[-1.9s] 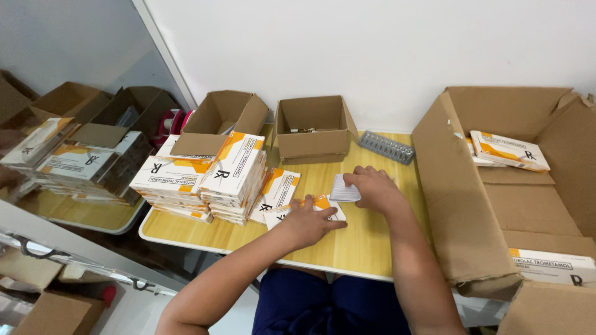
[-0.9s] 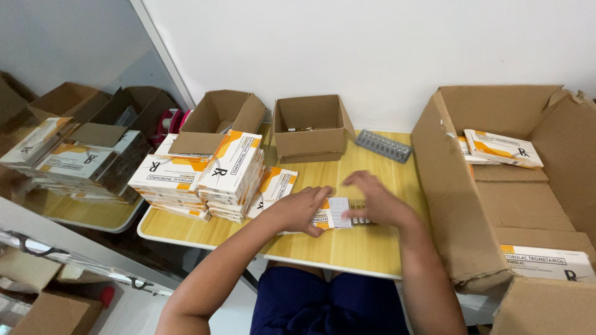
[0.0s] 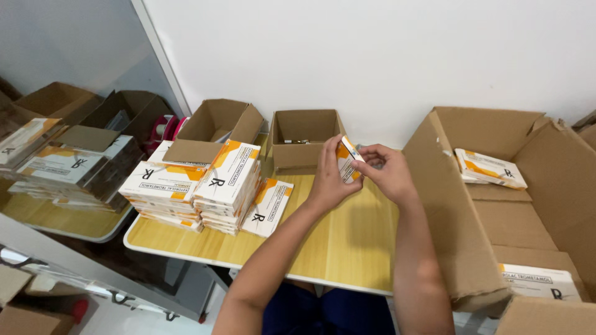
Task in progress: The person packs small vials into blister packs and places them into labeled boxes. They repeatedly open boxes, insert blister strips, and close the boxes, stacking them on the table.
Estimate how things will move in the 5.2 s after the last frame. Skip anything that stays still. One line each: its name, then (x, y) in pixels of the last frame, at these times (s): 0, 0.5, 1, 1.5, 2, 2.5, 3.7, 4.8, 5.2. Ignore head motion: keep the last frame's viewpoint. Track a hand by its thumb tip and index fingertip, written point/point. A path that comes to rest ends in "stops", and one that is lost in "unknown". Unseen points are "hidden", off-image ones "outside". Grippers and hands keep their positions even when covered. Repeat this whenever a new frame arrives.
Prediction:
white and orange medicine box: (347, 161) (343, 168) (335, 166) (338, 170) (334, 170) (336, 169) (338, 165) (332, 166) (342, 164)
left hand: (362, 178)/(339, 136) (361, 175)/(332, 145) (354, 172)/(330, 146) (356, 173)/(333, 151) (352, 172)/(331, 152) (357, 174)/(329, 150) (356, 176)/(335, 149) stops
right hand: (358, 163)/(359, 156) (351, 154)/(352, 149) (347, 159)/(347, 154) (349, 157)/(350, 154) (343, 160)/(346, 156) (354, 161)/(349, 158) (351, 170)/(351, 162) (338, 155)/(346, 156) (341, 157)/(351, 154)

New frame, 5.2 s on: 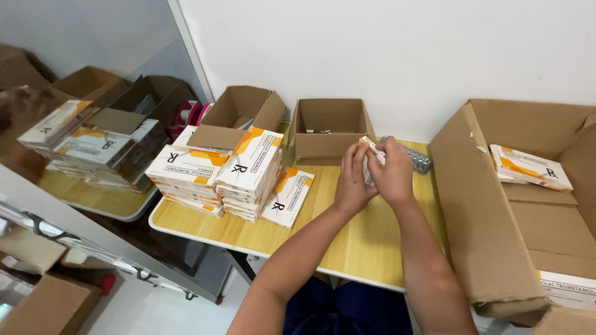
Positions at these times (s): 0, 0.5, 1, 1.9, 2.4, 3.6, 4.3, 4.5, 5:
white and orange medicine box: (371, 160) (315, 187) (295, 194) stops
grey stack of blister trays: (410, 156) (410, 156) (408, 155) (399, 138) (393, 138) (399, 142) (408, 143) (404, 141) (392, 135)
left hand: (384, 180)/(366, 144) (332, 200)/(316, 169) (331, 191)/(321, 167) (411, 164)/(391, 138) (405, 166)/(386, 135) (400, 168)/(394, 140) (392, 166)/(398, 145) (395, 169)/(398, 143) (396, 162)/(381, 128)
right hand: (370, 153)/(380, 150) (378, 152)/(386, 151) (411, 166)/(415, 161) (412, 152)/(409, 150) (405, 153)/(403, 152) (404, 152)/(406, 153) (400, 154)/(408, 149) (405, 150)/(410, 150) (391, 155)/(398, 154)

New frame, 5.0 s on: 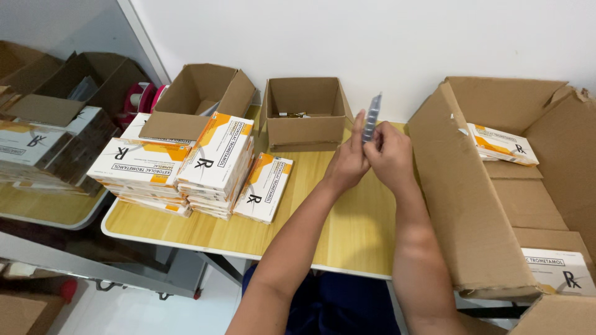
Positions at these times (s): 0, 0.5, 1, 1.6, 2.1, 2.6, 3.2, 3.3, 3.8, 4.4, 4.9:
grey stack of blister trays: (372, 119) (358, 125) (360, 132) (357, 138) (358, 150) (360, 151) (394, 178) (397, 180) (400, 185) (405, 192) (405, 192)
clear plastic blister tray: hidden hidden hidden hidden hidden hidden (409, 117) (406, 113) (347, 153) (337, 197) (337, 197)
left hand: (376, 148)/(359, 110) (368, 148)/(352, 101) (362, 155)/(360, 106) (362, 155)/(358, 106) (362, 150)/(357, 112) (368, 145)/(361, 112) (375, 155)/(369, 133) (378, 158)/(370, 135) (315, 121)/(318, 109) (289, 106)/(291, 108) (298, 107)/(294, 107)
right hand: (370, 140)/(377, 139) (360, 145)/(364, 142) (374, 132)/(370, 135) (368, 137)/(369, 128) (368, 140)/(368, 128) (368, 139)/(370, 131) (441, 117)/(446, 115) (440, 116)/(446, 115) (354, 161)/(355, 157) (325, 113)/(326, 111) (302, 123)/(306, 121)

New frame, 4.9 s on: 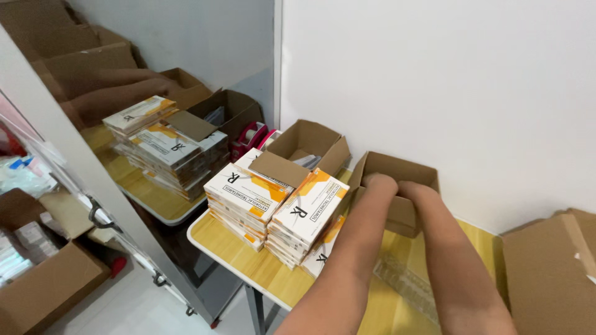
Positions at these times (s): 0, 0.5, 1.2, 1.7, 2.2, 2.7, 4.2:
clear plastic blister tray: (408, 287) (408, 287) (408, 287) (408, 287) (418, 287) (419, 288) (430, 281)
small amber vial: hidden hidden hidden (446, 256) (417, 265) hidden hidden
small amber vial: hidden hidden hidden (421, 247) hidden hidden (404, 238)
left hand: (399, 184)/(394, 182) (396, 185)/(390, 179) (425, 163)/(425, 160) (419, 228)/(426, 233) (398, 254)/(397, 255) (395, 270)/(391, 263) (405, 236)/(404, 229)
right hand: (395, 198)/(399, 198) (404, 197)/(408, 199) (434, 184)/(433, 181) (458, 251)/(454, 248) (421, 269)/(421, 263) (404, 282)/(407, 276) (400, 277)/(403, 267)

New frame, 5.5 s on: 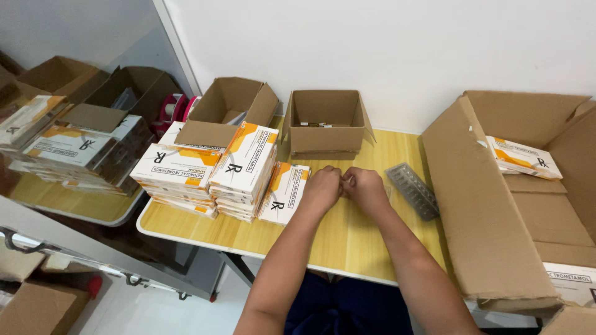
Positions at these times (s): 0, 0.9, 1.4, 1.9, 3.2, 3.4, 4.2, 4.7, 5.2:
small amber vial: hidden hidden hidden hidden hidden hidden (361, 152) (346, 187) hidden
small amber vial: hidden hidden hidden hidden hidden hidden (337, 86) (338, 155) (359, 161)
left hand: (340, 191)/(337, 180) (341, 204)/(330, 178) (336, 207)/(328, 176) (335, 128)/(332, 124) (319, 116)/(317, 115) (318, 112)/(317, 111) (333, 92)/(335, 87) (334, 153)/(335, 151) (354, 162)/(353, 153)
right hand: (342, 183)/(346, 180) (342, 193)/(343, 190) (338, 192)/(339, 187) (341, 176)/(343, 170) (317, 115)/(315, 118) (319, 110)/(316, 113) (350, 146)/(353, 142) (347, 189)/(342, 184) (362, 165)/(363, 159)

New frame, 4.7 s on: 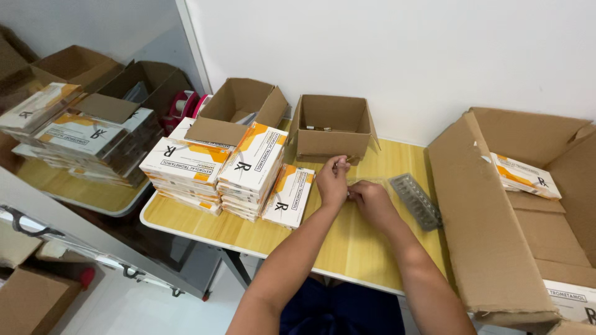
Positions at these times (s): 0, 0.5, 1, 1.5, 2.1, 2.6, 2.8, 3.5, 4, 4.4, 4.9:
small amber vial: (346, 162) (366, 169) (366, 189) (360, 196) (357, 197) stops
small amber vial: hidden hidden hidden hidden hidden hidden hidden hidden (326, 99) (333, 139) (342, 135)
left hand: (343, 160)/(343, 158) (361, 170)/(361, 161) (347, 188)/(353, 182) (347, 191)/(355, 186) (350, 141)/(352, 138) (320, 127)/(320, 131) (320, 126)/(319, 130) (322, 110)/(323, 111) (321, 93)/(323, 97) (327, 133)/(331, 133) (338, 133)/(341, 134)
right hand: (353, 196)/(348, 190) (369, 174)/(370, 168) (367, 181)/(364, 174) (362, 197)/(361, 190) (359, 196)/(358, 187) (356, 131)/(358, 127) (339, 120)/(343, 121) (331, 130)/(332, 132) (333, 123)/(331, 122) (332, 133)/(328, 134) (369, 141)/(370, 129)

